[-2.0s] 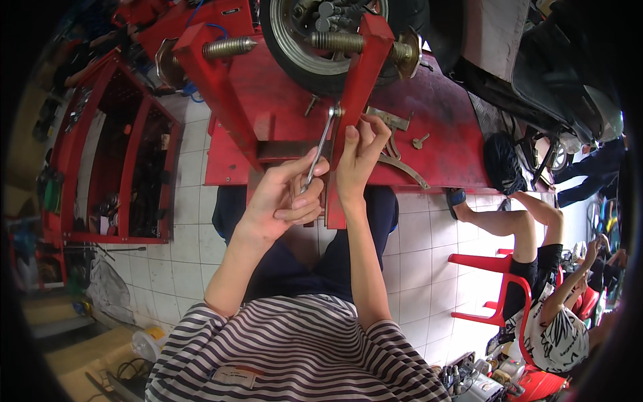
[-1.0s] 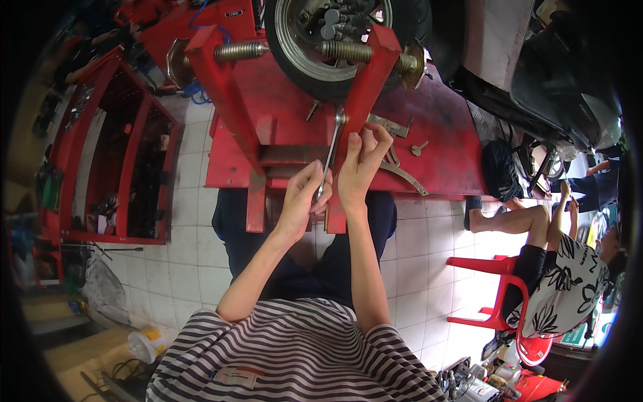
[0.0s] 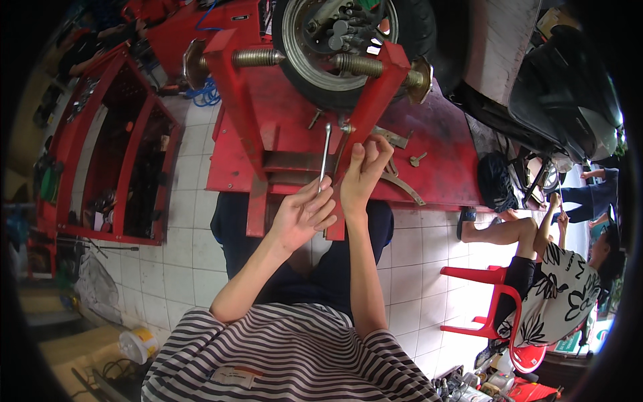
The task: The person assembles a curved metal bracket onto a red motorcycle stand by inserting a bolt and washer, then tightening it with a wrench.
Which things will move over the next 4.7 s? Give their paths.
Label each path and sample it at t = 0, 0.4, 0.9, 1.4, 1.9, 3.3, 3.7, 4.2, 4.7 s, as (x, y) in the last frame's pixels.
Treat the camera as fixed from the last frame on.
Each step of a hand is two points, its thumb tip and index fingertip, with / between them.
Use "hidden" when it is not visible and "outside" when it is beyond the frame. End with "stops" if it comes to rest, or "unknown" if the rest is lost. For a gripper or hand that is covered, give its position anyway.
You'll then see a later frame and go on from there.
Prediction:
silver combination wrench: (325, 161) (340, 207) (339, 221) (347, 231) (345, 217) (388, 187) (376, 187) stops
long curved metal bracket: (396, 181) (396, 181) (396, 181) (396, 181) (396, 181) (396, 181) (396, 181) (403, 175) (427, 178)
left hand: (315, 179)/(323, 188) (326, 221)/(331, 225) (312, 211)/(324, 213) (306, 233)/(307, 220) (292, 206)/(305, 208) (342, 228)/(339, 220) (350, 237)/(347, 231) (349, 239)/(347, 234) (377, 188)/(380, 176)
right hand: (359, 142)/(370, 137) (373, 188)/(373, 177) (369, 222)/(366, 219) (382, 239)/(393, 232) (388, 228)/(396, 220) (394, 195)/(396, 194) (390, 187)/(392, 184) (411, 195)/(420, 189) (411, 199)/(420, 193)

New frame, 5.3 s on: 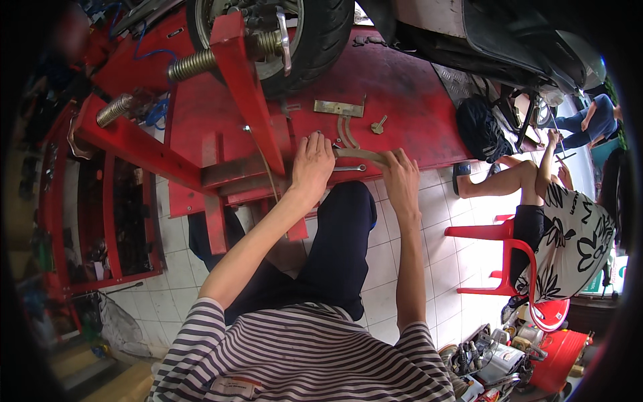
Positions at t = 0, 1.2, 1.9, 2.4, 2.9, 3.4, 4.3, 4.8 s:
long curved metal bracket: (354, 154) (276, 244) (160, 266) (146, 271) (117, 270) (110, 227) (206, 235) (200, 231)
left hand: (318, 160)/(321, 142) (281, 244)/(281, 224) (228, 232)/(237, 224) (225, 231)/(236, 225) (184, 238)/(195, 220) (207, 187)/(219, 174) (207, 203)/(225, 205) (203, 195)/(212, 206)
right hand: (378, 162)/(382, 157) (375, 228)/(374, 204) (286, 260)/(286, 237) (269, 260)/(268, 234) (252, 267)/(241, 226) (243, 211)/(231, 179) (245, 257)/(239, 227) (341, 145)/(348, 139)

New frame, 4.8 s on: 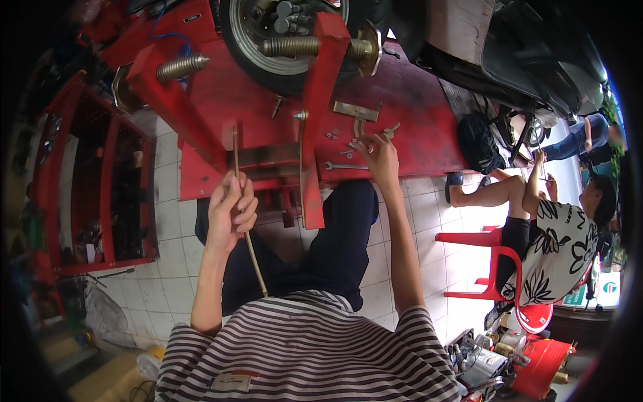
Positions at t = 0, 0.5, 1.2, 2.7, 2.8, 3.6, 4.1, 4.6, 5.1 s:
long curved metal bracket: (242, 206) (227, 221) (186, 215) (176, 171) (176, 170) (185, 156) (184, 173) (215, 191) (242, 184)
small silver bolt: (353, 147) (305, 155) (204, 178) (196, 134) (196, 134) hidden hidden hidden hidden
left hand: (233, 174)/(241, 187) (230, 204)/(236, 213) (194, 177)/(202, 187) (184, 138)/(193, 146) (186, 136)/(195, 142) (191, 150)/(191, 125) (187, 157)/(188, 141) (225, 183)/(224, 166) (245, 193)/(236, 177)
right hand: (358, 145)/(364, 140) (368, 138)/(371, 136) (213, 178)/(202, 152) (210, 160)/(220, 123) (209, 160)/(219, 122) (204, 159)/(215, 122) (205, 159)/(216, 121) (224, 181)/(225, 152) (253, 138)/(247, 137)

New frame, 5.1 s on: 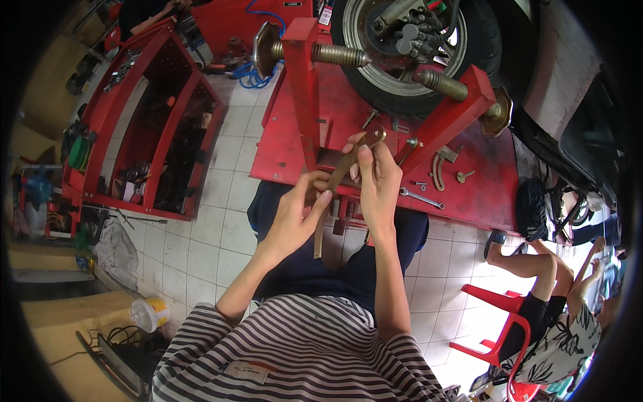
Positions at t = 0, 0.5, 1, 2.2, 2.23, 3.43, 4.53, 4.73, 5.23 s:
long curved metal bracket: (333, 185) (325, 191) (327, 195) (314, 177) stops
left hand: (329, 193)/(324, 176) (310, 142)/(303, 119) (311, 140)/(307, 115) (310, 132)/(309, 114) (311, 132)/(309, 114) (319, 135)/(293, 113) (415, 200)/(411, 193) (414, 198)/(410, 187) (421, 194)/(419, 188)
right hand: (359, 146)/(350, 143) (339, 138)/(333, 153) (328, 137)/(327, 152) (323, 135)/(321, 121) (323, 136)/(321, 122) (433, 215)/(437, 213) (423, 193)/(428, 189) (425, 194)/(429, 191) (429, 198)/(432, 195)

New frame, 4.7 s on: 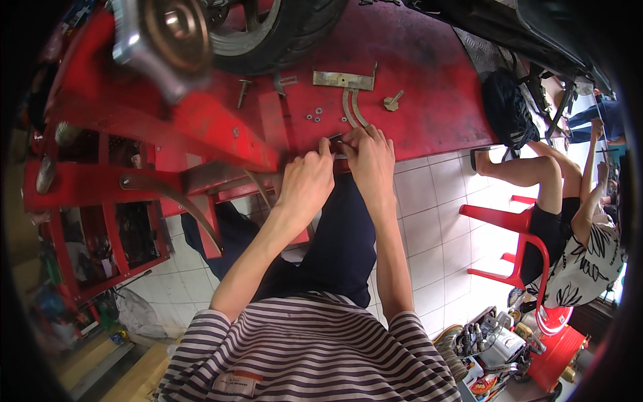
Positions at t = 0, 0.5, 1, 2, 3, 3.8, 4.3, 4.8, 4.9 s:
small silver washer: hidden hidden (352, 188) (175, 247) hidden hidden hidden hidden hidden
left hand: (331, 160)/(322, 147) (338, 151)/(333, 143) (346, 186)/(344, 193) (138, 209)/(115, 190) (153, 206)/(121, 189) (151, 206)/(120, 186) (149, 188)/(132, 128) (135, 188)/(154, 157) (138, 187)/(153, 156)
right hand: (349, 146)/(352, 140) (353, 150)/(357, 145) (351, 191)/(351, 179) (178, 254)/(174, 235) (164, 161)/(162, 152) (163, 180)/(157, 154) (314, 186)/(317, 175) (350, 122)/(355, 115) (350, 119)/(355, 111)

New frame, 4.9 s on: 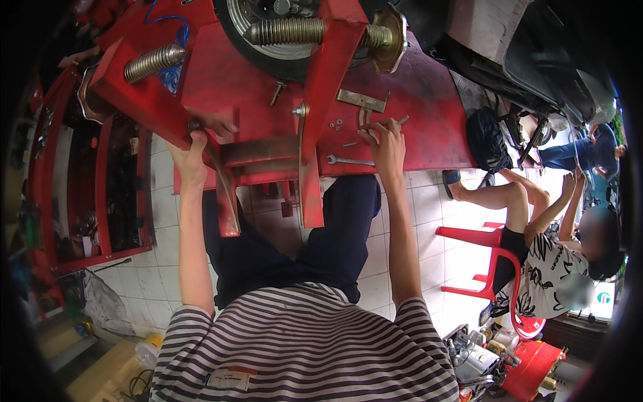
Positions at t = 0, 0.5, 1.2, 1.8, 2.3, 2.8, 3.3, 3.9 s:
small silver bolt: hidden hidden (179, 136) (187, 133) (189, 131) stops
small silver nut: hidden hidden (251, 171) (220, 129) (224, 124) (221, 123) (219, 124) (215, 123)
left hand: (200, 137)/(205, 120) (204, 135)/(207, 119) (200, 151)/(177, 117) (207, 171)/(185, 138) (207, 172)/(185, 139) (204, 171)/(186, 139) (204, 170)/(184, 138) (210, 154)/(192, 142)
right hand: (363, 133)/(367, 127) (362, 131)/(365, 125) (255, 176)/(257, 167) (222, 130)/(223, 119) (226, 132)/(228, 122) (220, 132)/(228, 121) (222, 131)/(222, 122) (215, 126)/(224, 122)

